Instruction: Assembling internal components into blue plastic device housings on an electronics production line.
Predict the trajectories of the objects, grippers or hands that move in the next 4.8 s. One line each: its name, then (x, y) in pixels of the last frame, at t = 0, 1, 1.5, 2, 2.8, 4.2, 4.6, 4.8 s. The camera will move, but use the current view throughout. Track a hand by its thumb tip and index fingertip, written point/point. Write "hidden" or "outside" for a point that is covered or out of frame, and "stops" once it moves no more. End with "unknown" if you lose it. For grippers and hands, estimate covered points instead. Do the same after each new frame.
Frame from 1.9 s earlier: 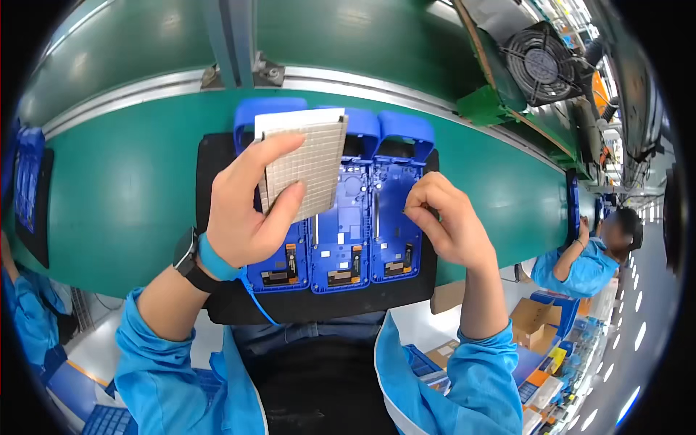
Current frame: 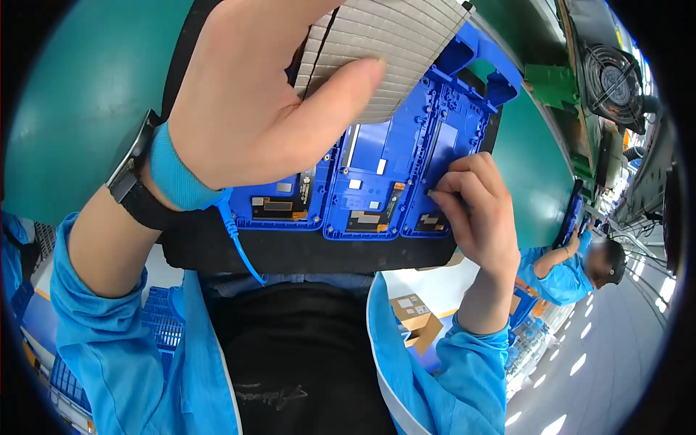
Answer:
sheet of grey foam pads: (381, 49) (384, 53) (382, 58) (390, 49) (426, 95) (401, 41) (402, 35) (429, 64)
left hand: (356, 58)/outside (353, 76)/outside (342, 66)/outside (356, 53)/outside (353, 123)/(445, 92) (364, 58)/(436, 11) (363, 52)/(437, 7) (377, 82)/(453, 36)
right hand: (439, 194)/(446, 189) (454, 211)/(459, 206) (447, 212)/(451, 207) (449, 209)/(452, 203) (486, 110)/(503, 104) (395, 211)/(397, 199) (399, 205)/(399, 195) (454, 166)/(465, 157)

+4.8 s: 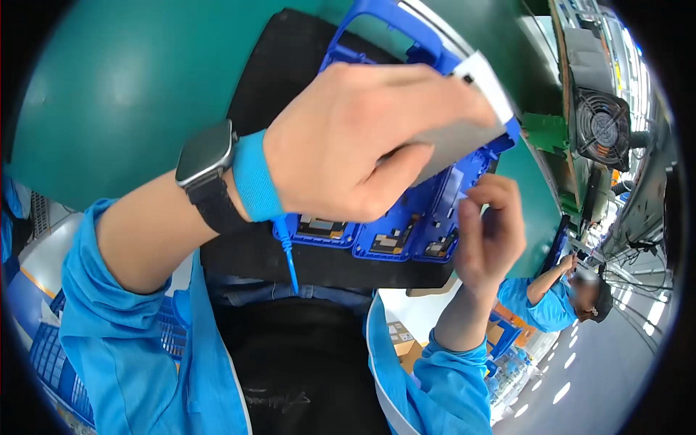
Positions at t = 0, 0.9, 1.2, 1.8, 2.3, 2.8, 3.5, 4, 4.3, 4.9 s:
sheet of grey foam pads: (457, 128) (443, 93) (438, 93) (445, 95) (456, 124) (451, 152) (445, 156) (448, 72) (426, 33) outside
left hand: (416, 135)/(478, 110) (410, 103)/(460, 58) (410, 107)/(467, 75) (407, 106)/(462, 75) (417, 136)/(480, 107) (411, 165)/(471, 142) (401, 161)/(467, 142) (411, 98)/(468, 56) (408, 32)/outside (373, 3)/outside
right hand: (458, 203)/(467, 196) (398, 218)/(402, 211) (396, 218)/(400, 210) (393, 218)/(395, 207) (480, 181)/(491, 177) (495, 162)/(502, 157) (488, 162)/(495, 160) (462, 187)/(470, 183) (351, 195)/(352, 186) (340, 186)/(335, 179)

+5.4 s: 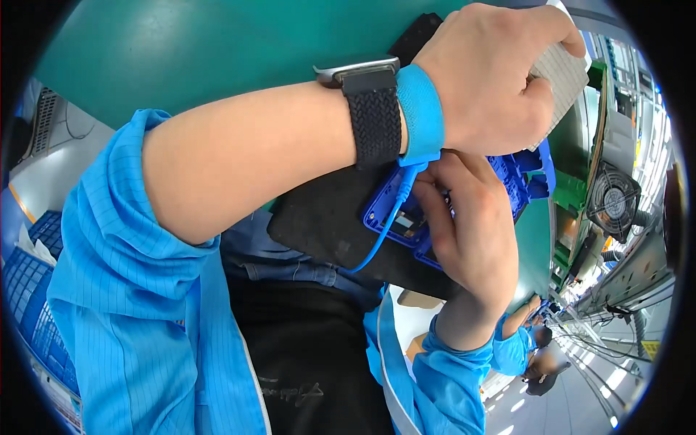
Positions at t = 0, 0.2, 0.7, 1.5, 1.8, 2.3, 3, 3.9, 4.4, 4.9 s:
sheet of grey foam pads: (559, 76) (558, 76) (554, 78) (557, 82) (549, 83) (462, 134) (309, 92) hidden hidden hidden
black tray of blue housings: (413, 185) (413, 185) (413, 185) (413, 185) (413, 185) (413, 185) (487, 229) (537, 279) stops
left hand: (537, 71)/(563, 38) (542, 74)/(568, 41) (548, 73)/(574, 42) (542, 71)/(566, 41) (539, 74)/(578, 44) (415, 221)/(434, 72) (285, 189)/(255, 104) unknown
right hand: (422, 185)/(423, 176) (421, 189)/(427, 181) (428, 209)/(432, 204) (426, 212)/(433, 206) (455, 224)/(481, 223) (308, 295)/(318, 287) (456, 298)/(451, 275) (493, 295)/(491, 300) (503, 308)/(502, 314) (511, 306)/(513, 310)

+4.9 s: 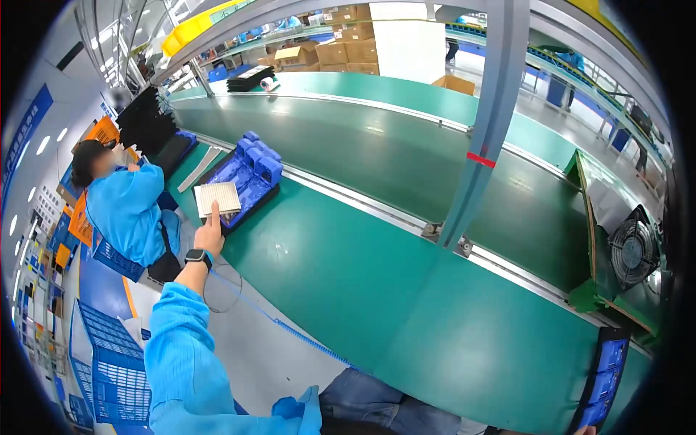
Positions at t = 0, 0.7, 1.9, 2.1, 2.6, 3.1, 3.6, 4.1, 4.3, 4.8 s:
sheet of grey foam pads: (217, 199) (375, 356) (395, 318) (394, 309) (482, 355) (482, 362) (479, 338) (479, 311) stops
black tray of blue housings: (239, 183) (318, 278) (461, 362) stops
left hand: (216, 235)/(211, 198) (346, 366)/(358, 366) (382, 374)/(380, 309) (379, 365)/(378, 305) (464, 366)/(476, 356) (458, 372)/(473, 367) (463, 348)/(479, 332) (460, 322)/(478, 309) (464, 324)/(481, 307) (460, 321)/(477, 302)
right hand: (584, 422)/(589, 425) (411, 295)/(388, 299) (516, 390)/(542, 368) (514, 391)/(544, 372) (511, 376)/(519, 366) (500, 367)/(508, 361) (509, 376)/(513, 373) (507, 400)/(508, 398) (506, 404)/(506, 402) (504, 405)/(504, 403)

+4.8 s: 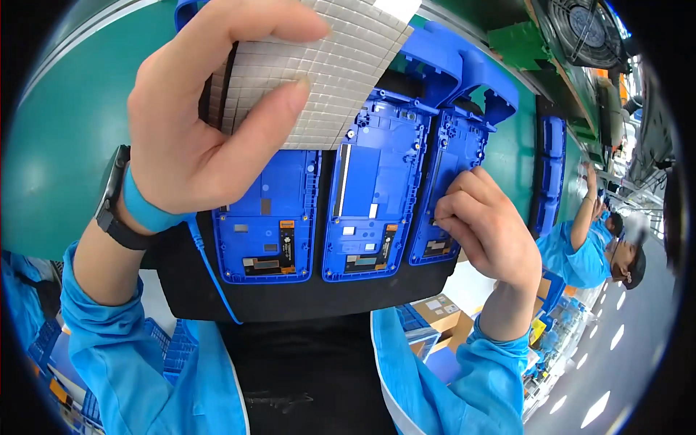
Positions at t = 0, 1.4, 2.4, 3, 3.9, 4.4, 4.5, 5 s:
sheet of grey foam pads: (315, 65) (306, 92) (379, 90) (331, 72) (286, 61) (279, 63) (269, 67) (315, 51)
left hand: (274, 93)/(298, 29) (295, 109)/(312, 53) (309, 137)/(354, 112) (296, 116)/(331, 65) (273, 69)/outside (263, 77)/(284, 13) (257, 79)/(270, 12) (256, 56)/(266, 6)
right hand: (445, 220)/(446, 218) (456, 236)/(460, 230) (440, 110)/(466, 92) (401, 94)/(413, 82) (375, 234)/(373, 226) (377, 241)/(375, 234) (377, 240)/(374, 232) (398, 251)/(394, 242)

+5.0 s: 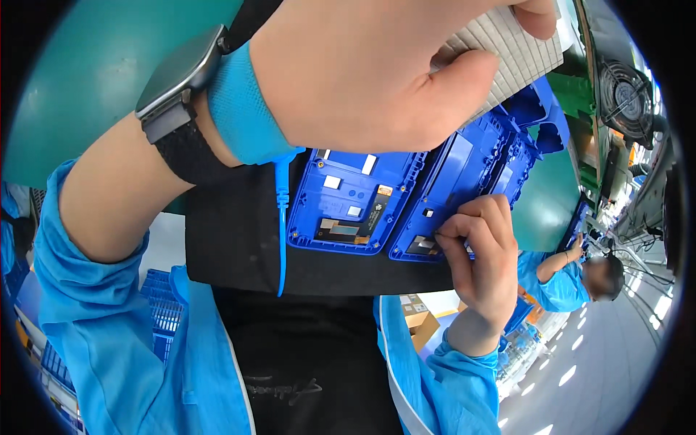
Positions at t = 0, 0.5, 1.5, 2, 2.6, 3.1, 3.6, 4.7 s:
sheet of grey foam pads: (509, 52) (507, 55) (506, 52) (503, 49) (506, 45) (513, 52) (511, 45) (519, 78)
left hand: (442, 16)/outside (442, 37)/(498, 12) (451, 44)/(510, 22) (456, 53)/(522, 32) (476, 46)/(536, 26) (487, 46)/(542, 28) (483, 37)/(543, 20) (464, 95)/(516, 92)
right hand: (441, 239)/(446, 229) (443, 238)/(452, 232) (435, 217)/(439, 216) (437, 216)/(441, 215) (438, 213)/(441, 207) (445, 211)/(448, 211) (461, 207)/(480, 201) (538, 84)/(559, 79)

